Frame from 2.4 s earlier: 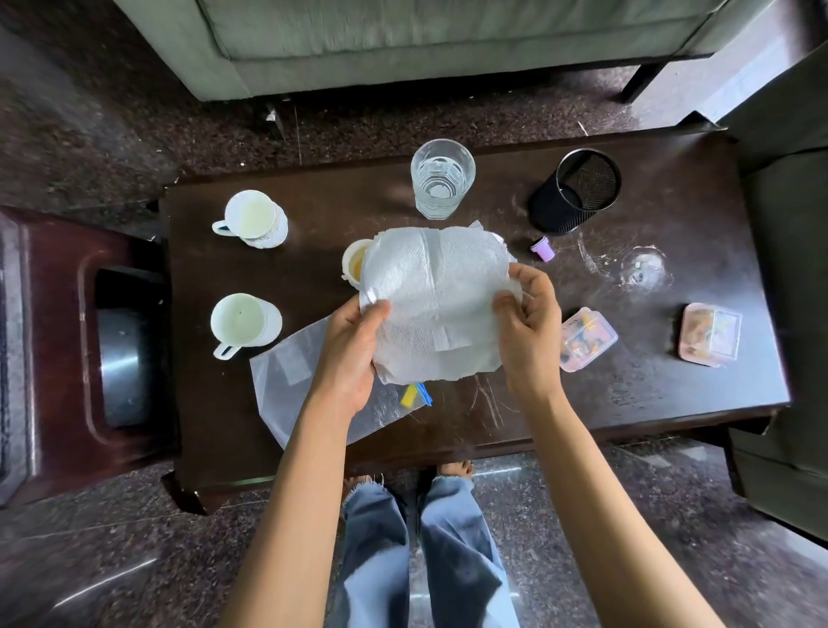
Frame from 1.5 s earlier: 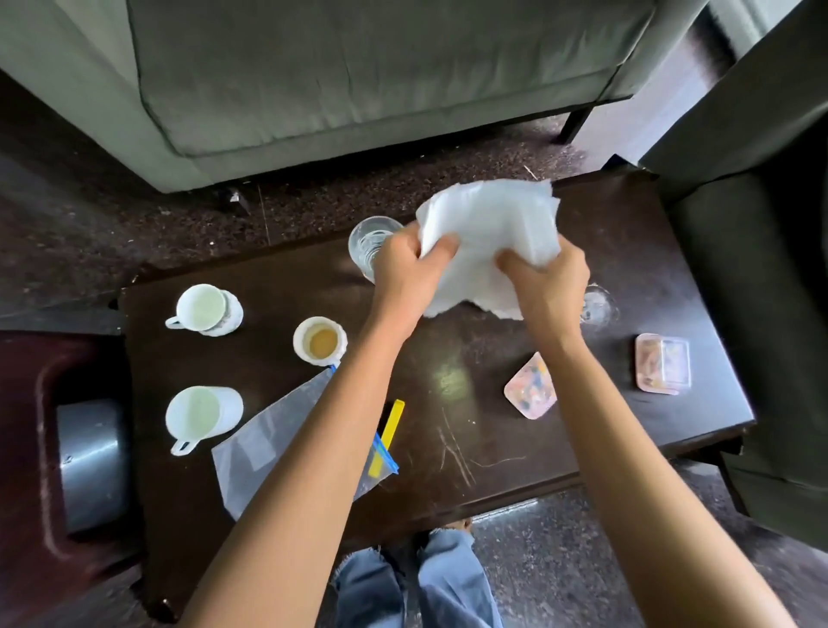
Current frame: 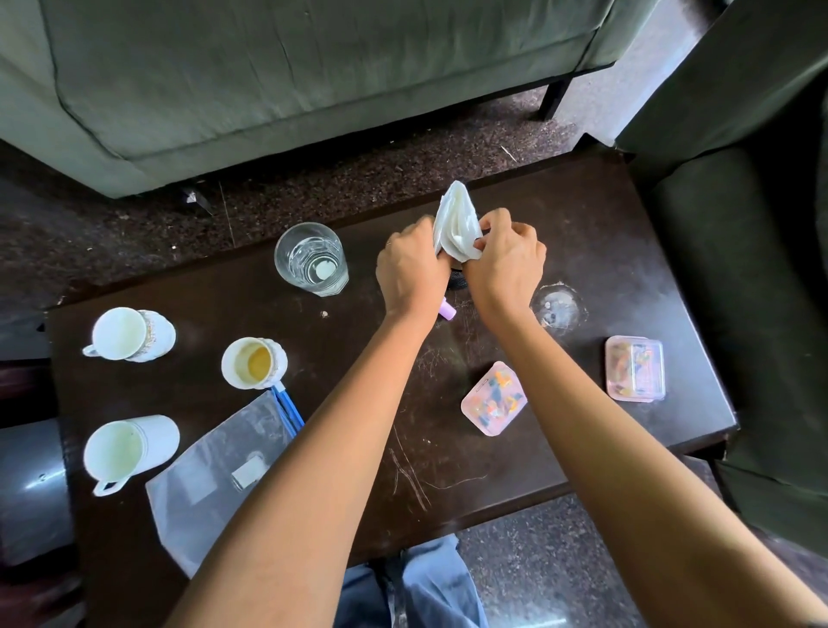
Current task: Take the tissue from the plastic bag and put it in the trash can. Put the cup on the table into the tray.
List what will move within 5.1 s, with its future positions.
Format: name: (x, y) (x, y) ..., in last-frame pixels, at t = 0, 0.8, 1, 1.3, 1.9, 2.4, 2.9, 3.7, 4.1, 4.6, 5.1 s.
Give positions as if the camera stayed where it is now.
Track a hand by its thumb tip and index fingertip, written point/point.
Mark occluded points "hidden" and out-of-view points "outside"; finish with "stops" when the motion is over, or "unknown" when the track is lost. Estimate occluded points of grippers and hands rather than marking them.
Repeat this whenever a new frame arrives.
white tissue: (457, 223) (470, 222) (465, 227) (469, 222) (475, 231) stops
white patterned cup: (131, 335) (131, 335) (131, 335) (131, 335) (131, 335) (131, 335) (130, 334) outside outside outside outside
left hand: (440, 244)/(431, 242) (446, 228)/(430, 223) (427, 230)/(419, 236) (452, 236)/(427, 230) (315, 294)/(303, 287) (87, 402)/(80, 390) (41, 422)/(31, 410) outside outside outside outside
right hand: (485, 251)/(485, 228) (487, 227)/(499, 225) (497, 227)/(508, 245) (490, 233)/(504, 222) (361, 314)/(354, 287) (158, 384)/(148, 359) (110, 368)/(106, 307) outside outside outside outside

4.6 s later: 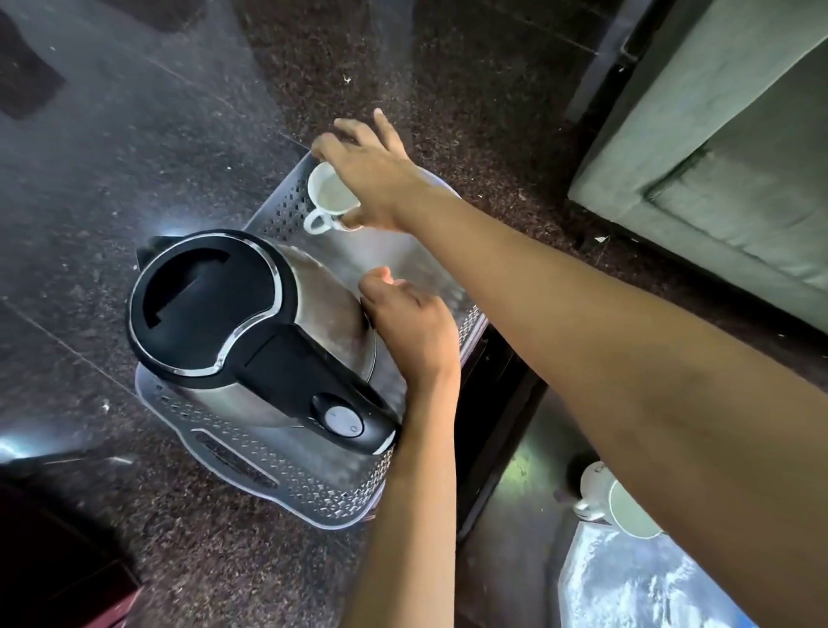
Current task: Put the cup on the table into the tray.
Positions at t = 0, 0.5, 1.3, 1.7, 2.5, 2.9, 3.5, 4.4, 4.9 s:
white cup with tea residue: (780, 538) (780, 538) (780, 538) (778, 534) (638, 254) (420, 220) (388, 220) stops
left hand: (395, 283)/(383, 272) (440, 264)/(431, 245) (731, 477)/(730, 456) (745, 505)/(741, 481) (514, 287)/(504, 268) (377, 266)/(377, 261) (386, 263)/(399, 265) (608, 434)/(604, 423) (579, 476)/(571, 461)
right hand: (347, 226)/(331, 156) (407, 150)/(392, 81) (761, 523)/(813, 471) (757, 559)/(797, 519) (613, 275)/(657, 242) (404, 240)/(452, 191) (385, 248)/(425, 188) (642, 478)/(678, 419) (626, 539)/(628, 462)

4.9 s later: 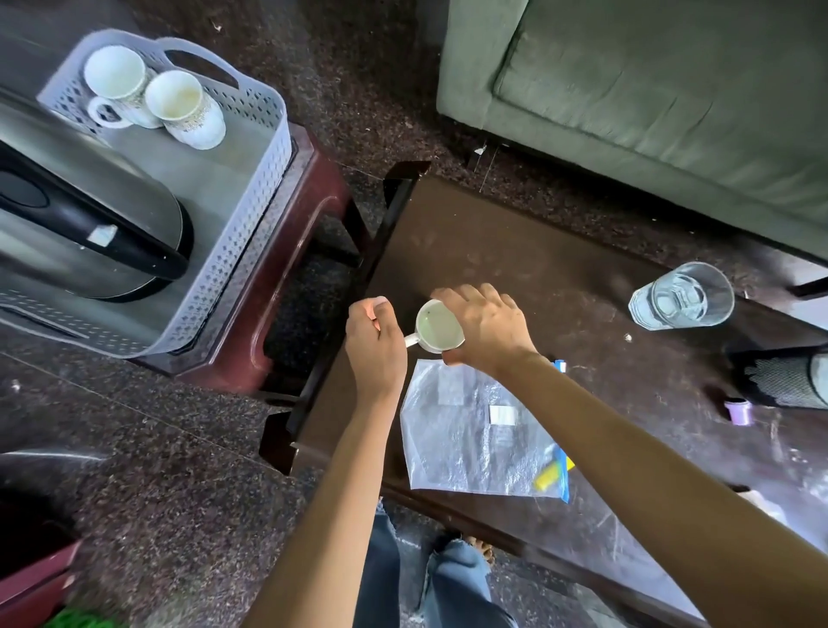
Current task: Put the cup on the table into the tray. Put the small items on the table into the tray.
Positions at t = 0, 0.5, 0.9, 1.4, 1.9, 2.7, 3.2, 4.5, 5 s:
white mug: (439, 326) (329, 152) (207, 89) (228, 124) (238, 121) stops
small purple cap: (739, 412) (739, 412) (739, 412) (739, 412) (739, 412) (739, 412) (739, 412) (291, 108) (110, 128)
left hand: (378, 301)/(382, 297) (242, 170)/(258, 179) (162, 119)/(188, 143) (180, 143)/(197, 163) (231, 118)/(238, 130) (631, 370)/(627, 372) (623, 409)/(616, 414) (224, 157)/(235, 160) (197, 171)/(203, 165)
right hand: (444, 359)/(439, 295) (309, 184)/(351, 128) (186, 130)/(236, 73) (222, 154)/(253, 96) (259, 98)/(288, 26) (679, 452)/(699, 441) (732, 436)/(755, 430) (295, 114)/(301, 110) (97, 108)/(99, 106)

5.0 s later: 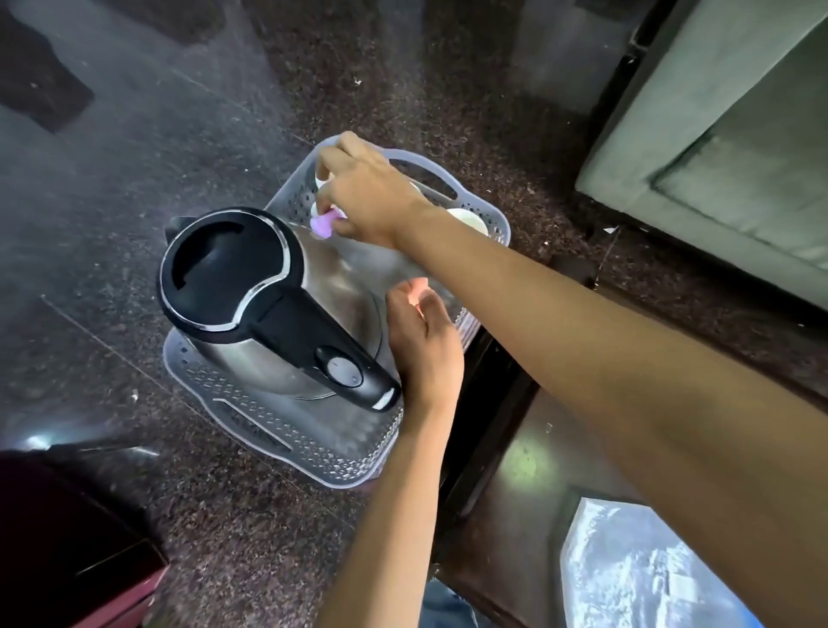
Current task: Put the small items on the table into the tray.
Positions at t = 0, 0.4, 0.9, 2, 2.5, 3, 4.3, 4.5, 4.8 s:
small purple cap: (325, 224) (343, 242) (364, 261) stops
yellow plastic clip: outside outside outside outside outside (752, 330) (336, 237) (340, 245) (340, 245)
left hand: (421, 292)/(422, 282) (439, 299)/(434, 308) (477, 297)/(468, 281) (773, 582)/(758, 556) (777, 557)/(759, 532) (620, 401)/(609, 381) (431, 299)/(428, 289) (428, 295)/(424, 281) (476, 296)/(469, 276)
right hand: (331, 215)/(326, 208) (327, 230)/(322, 223) (496, 191)/(492, 189) outside outside (815, 368)/(815, 348) (333, 205)/(332, 208) (353, 202)/(349, 198) (493, 173)/(484, 180)

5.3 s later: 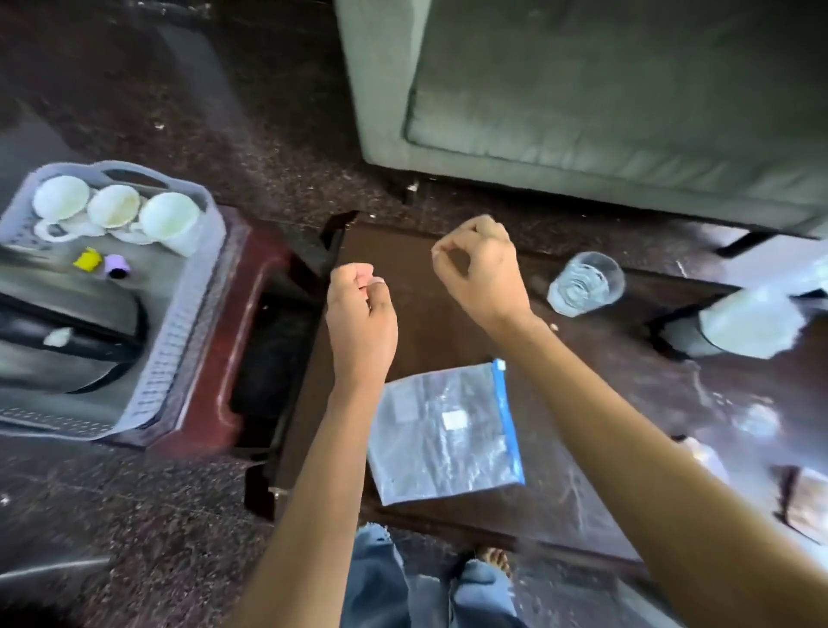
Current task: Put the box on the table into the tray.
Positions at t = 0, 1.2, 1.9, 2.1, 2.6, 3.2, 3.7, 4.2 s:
small box with pink lid: (704, 457) (725, 478) (681, 435) (662, 427) (642, 419) (639, 416) (573, 339) (253, 203)
small box with pink lid: (807, 502) outside (773, 467) (744, 459) (751, 459) (761, 461) stops
left hand: (370, 278)/(371, 267) (723, 494)/(695, 453) (681, 438)/(656, 429) (655, 423)/(635, 418) (613, 416)/(598, 410) (597, 403)/(594, 400) (488, 345)/(489, 341) (252, 306)/(253, 301)
right hand: (444, 259)/(436, 259) (811, 518)/outside (776, 480)/(765, 455) (766, 473)/(740, 450) (797, 487)/(772, 483) (623, 438)/(669, 407) (562, 366)/(599, 327) (263, 246)/(267, 179)

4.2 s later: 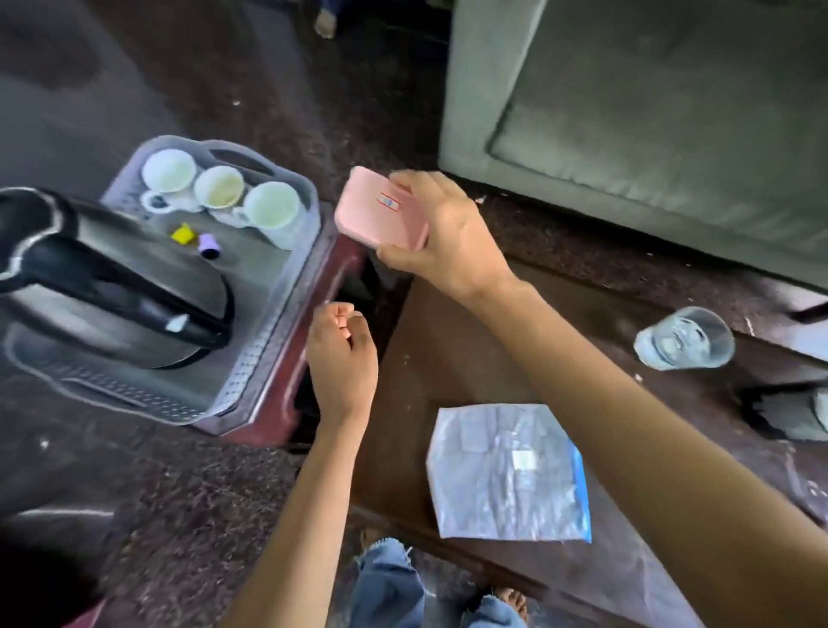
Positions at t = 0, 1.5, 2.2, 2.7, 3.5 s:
small box with pink lid: (382, 211) (243, 288) stops
small box with pink lid: outside outside outside outside (706, 466)
left hand: (351, 313)/(350, 307) (329, 327)/(328, 321) (616, 409)/(612, 401) (737, 505)/(726, 493) (603, 418)/(600, 413)
right hand: (384, 257)/(398, 188) (286, 225)/(243, 216) (701, 403)/(690, 377) outside (681, 489)/(726, 462)

